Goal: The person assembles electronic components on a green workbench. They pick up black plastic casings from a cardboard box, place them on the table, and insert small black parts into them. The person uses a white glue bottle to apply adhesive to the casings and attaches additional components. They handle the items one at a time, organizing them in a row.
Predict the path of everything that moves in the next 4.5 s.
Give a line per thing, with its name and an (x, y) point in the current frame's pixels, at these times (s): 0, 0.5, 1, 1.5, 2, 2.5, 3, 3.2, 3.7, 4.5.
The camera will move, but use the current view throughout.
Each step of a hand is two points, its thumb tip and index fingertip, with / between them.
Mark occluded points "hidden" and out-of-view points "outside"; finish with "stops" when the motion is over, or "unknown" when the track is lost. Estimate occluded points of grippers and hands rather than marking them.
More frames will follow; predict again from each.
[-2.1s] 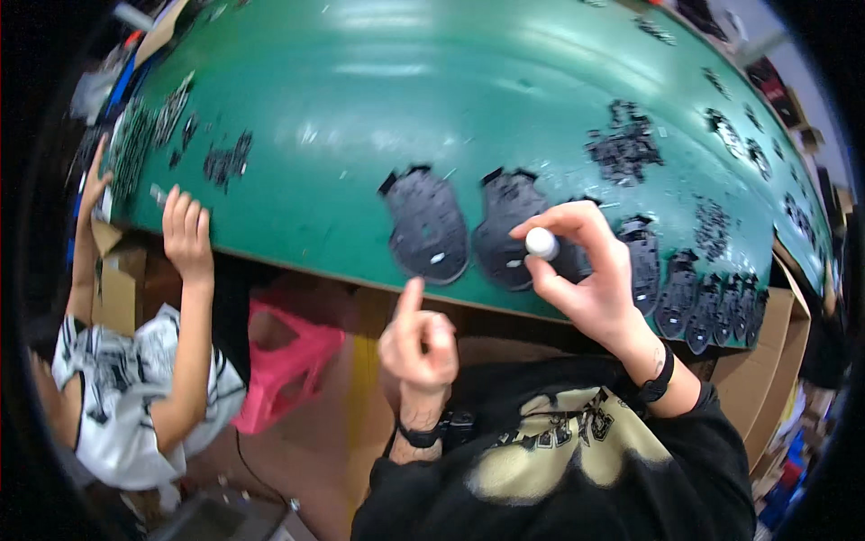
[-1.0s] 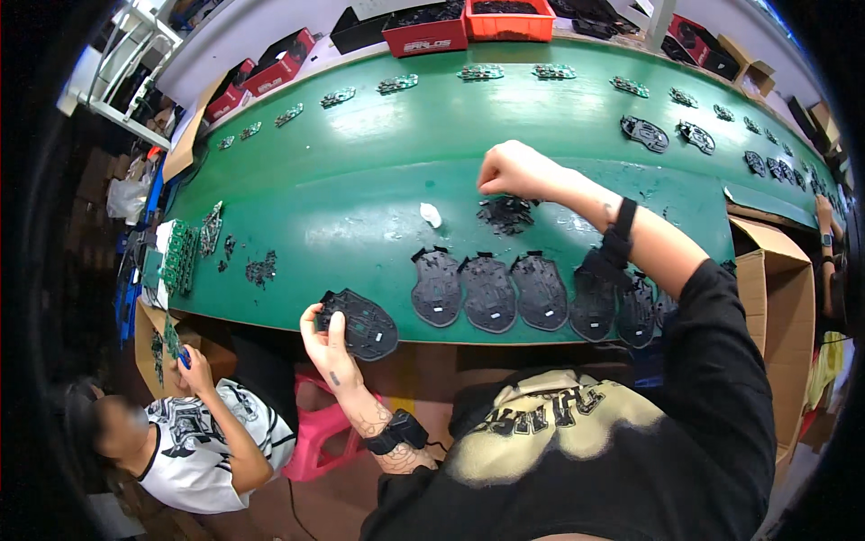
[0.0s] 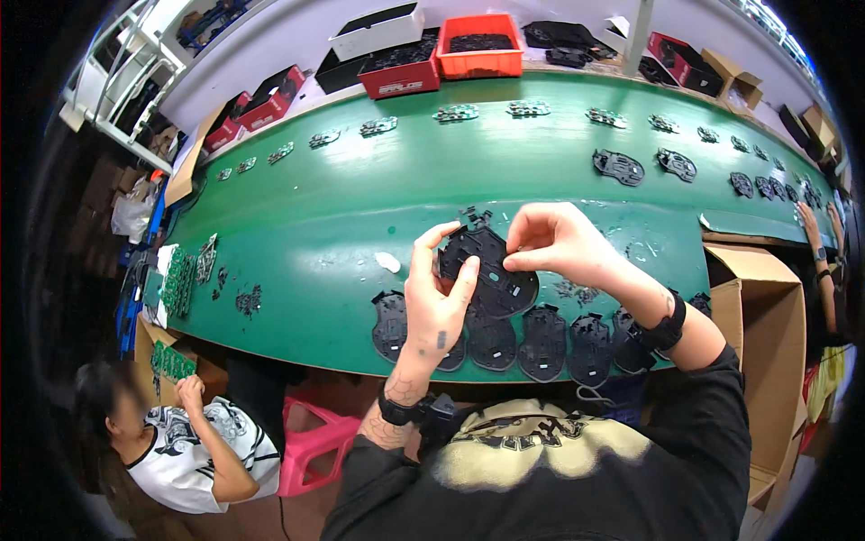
black plastic casing: (492, 273) (519, 167) (525, 159) (550, 152) stops
black plastic casing: (492, 338) (492, 338) (492, 338) (492, 338) (485, 312) (485, 263) (478, 191) (462, 177) (475, 162) (505, 156)
black plastic casing: (542, 342) (542, 342) (542, 342) (542, 342) (542, 342) (542, 342) (542, 342) (542, 342) (542, 342) (538, 319)
left hand: (476, 259)/(453, 223) (497, 152)/(482, 139) (509, 150)/(488, 146) (505, 229)/(494, 211) (468, 301)/(459, 279) (466, 269)/(443, 249) (456, 190)/(433, 180) (438, 180)/(418, 176) (455, 165)/(434, 160) (528, 303)/(519, 279)
right hand: (509, 267)/(511, 252) (558, 175)/(555, 176) (507, 248)/(508, 235) (532, 230)/(526, 226) (522, 242)/(520, 241) (498, 254)/(496, 241) (509, 183)/(509, 195) (498, 226)/(503, 229) (505, 250)/(500, 246) (540, 227)/(531, 226)

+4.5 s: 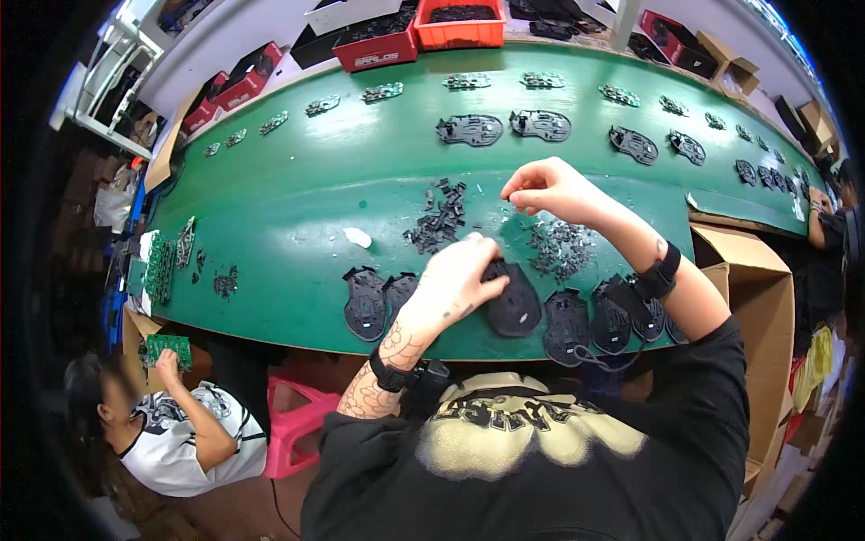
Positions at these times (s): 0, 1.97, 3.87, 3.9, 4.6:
black plastic casing: (511, 298) (389, 146) (370, 147) stops
black plastic casing: (566, 326) (566, 326) (303, 156) stops
left hand: (502, 280)/(493, 256) (367, 152)/(353, 149) (293, 161)/(283, 164) (294, 156)/(284, 161) (351, 246)/(351, 231)
right hand: (514, 202)/(506, 201) (487, 216)/(489, 206) (471, 231)/(473, 219) (470, 231)/(472, 220) (508, 284)/(499, 276)

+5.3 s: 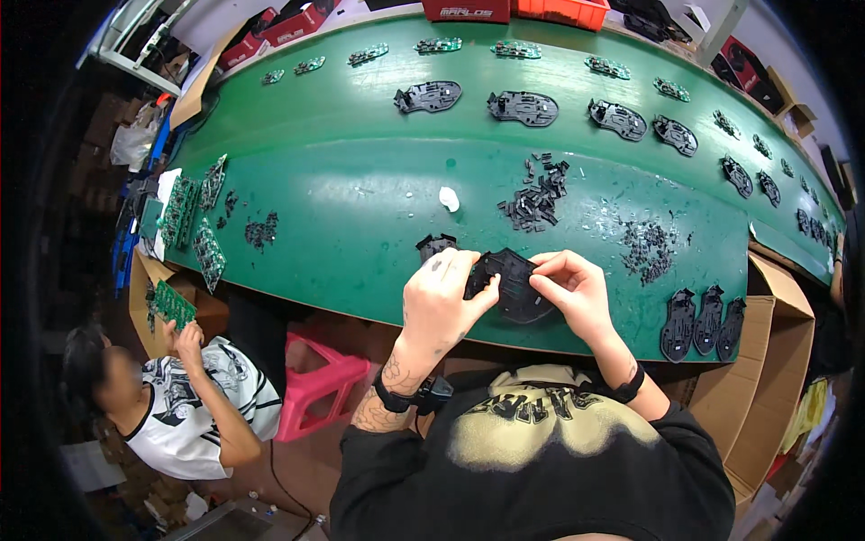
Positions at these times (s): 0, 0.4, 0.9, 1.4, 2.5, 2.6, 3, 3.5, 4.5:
black plastic casing: (435, 257) (435, 257) (435, 257) (435, 257) (472, 275) (468, 271) (338, 175) (314, 107) (330, 97)
black plastic casing: (514, 285) (506, 284) (357, 133) (393, 96) stops
left hand: (490, 278)/(476, 258) (479, 274)/(463, 254) (338, 133)/(320, 136) (364, 137)/(353, 128) (452, 263)/(426, 253) (446, 257)/(420, 249) (317, 175)/(303, 185) (294, 109)/(271, 124) (632, 299)/(644, 281)
right hand: (533, 283)/(536, 276) (521, 267)/(516, 247) (556, 231)/(561, 226) (572, 226)/(565, 220) (486, 263)/(476, 239) (483, 263)/(474, 238) (565, 272)/(562, 261) (570, 271)/(565, 266) (729, 330)/(737, 320)

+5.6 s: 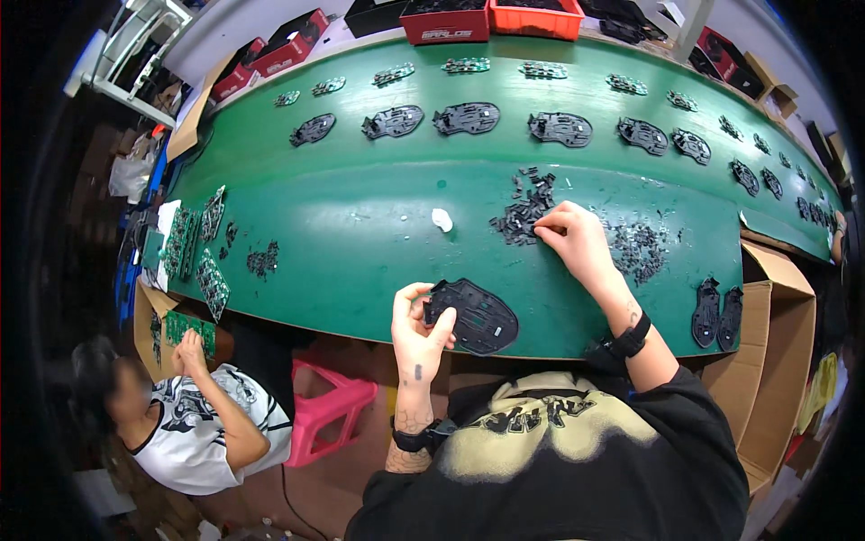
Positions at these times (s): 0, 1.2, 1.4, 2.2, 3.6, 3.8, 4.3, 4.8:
black plastic casing: (473, 315) (354, 229) (302, 189) (288, 146) (298, 139) stops
black plastic casing: (705, 312) (705, 312) (705, 312) (705, 312) (667, 302) (558, 315) (447, 330) (460, 316)
black plastic casing: (730, 319) (730, 319) (730, 319) (730, 319) (711, 328) (690, 318) (548, 301) (526, 304)
left hand: (455, 310)/(428, 285) (328, 232)/(314, 224) (279, 189)/(268, 191) (278, 152)/(273, 145) (660, 285)/(661, 256) (538, 296)/(533, 267) (428, 308)/(409, 290) (440, 303)/(424, 276)
right hand: (541, 232)/(541, 225) (516, 277)/(513, 247) (526, 287)/(520, 267) (517, 285)/(516, 275) (706, 318)/(712, 303) (675, 308)/(681, 293) (539, 288)/(540, 270) (545, 239)/(544, 231)

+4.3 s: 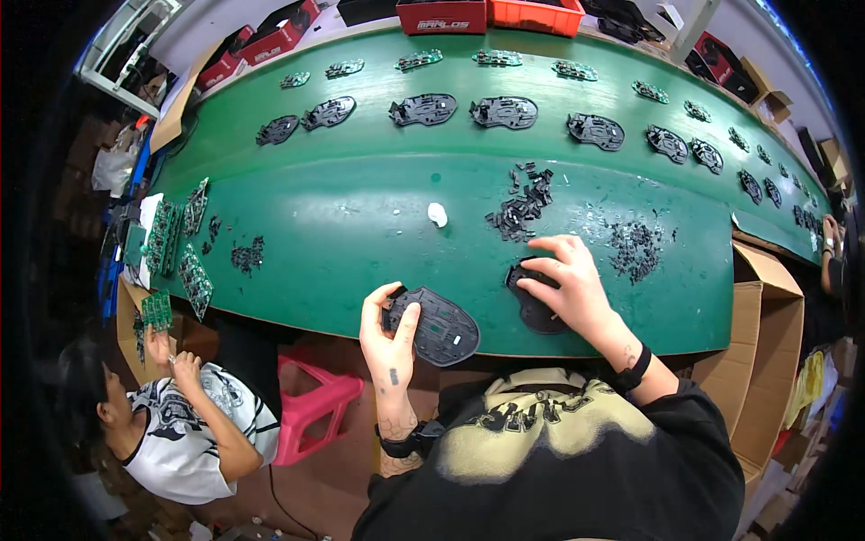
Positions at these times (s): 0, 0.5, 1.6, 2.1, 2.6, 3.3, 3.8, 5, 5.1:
black plastic casing: (435, 326) (450, 311) (486, 292) (316, 221) (330, 188) (323, 185) stops
black plastic casing: (541, 296) (518, 299) (518, 299) (518, 299) (518, 299) (518, 299) (518, 299) (500, 287) (499, 290)
left hand: (415, 304)/(396, 285) (428, 298)/(411, 270) (475, 295)/(461, 255) (300, 208)/(289, 190) (328, 176)/(322, 157) outside outside (481, 282)/(464, 258) (479, 283)/(461, 260)
right hand: (528, 283)/(529, 264) (534, 233)/(533, 225) (494, 281)/(487, 266) (533, 245)/(530, 233) (522, 252)/(519, 237) (545, 231)/(546, 224) (542, 249)/(547, 243) (515, 277)/(517, 268) (509, 279)/(503, 262)

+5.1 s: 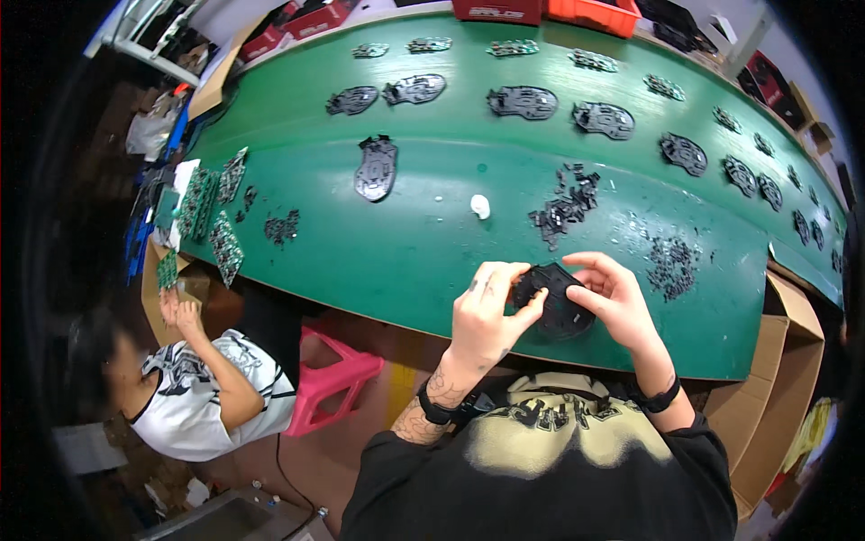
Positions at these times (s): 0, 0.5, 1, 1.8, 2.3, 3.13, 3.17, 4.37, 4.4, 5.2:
black plastic casing: (556, 300) (403, 193) (424, 175) stops
left hand: (539, 292)/(524, 267) (381, 175)/(367, 152) (414, 151)/(417, 129) (373, 260)/(346, 240) (586, 324)/(578, 281) (623, 337)/(624, 308) (618, 338)/(619, 310) (590, 329)/(605, 314) (588, 330)/(603, 316) (557, 309)/(564, 288)
right hand: (569, 291)/(564, 272) (662, 247)/(652, 232) (803, 381)/(802, 368) (747, 379)/(757, 378) (713, 403)/(732, 394) (720, 368)/(730, 363) (720, 368)/(729, 363) (711, 342)/(715, 342) (708, 343)/(709, 342) (729, 399)/(738, 388)

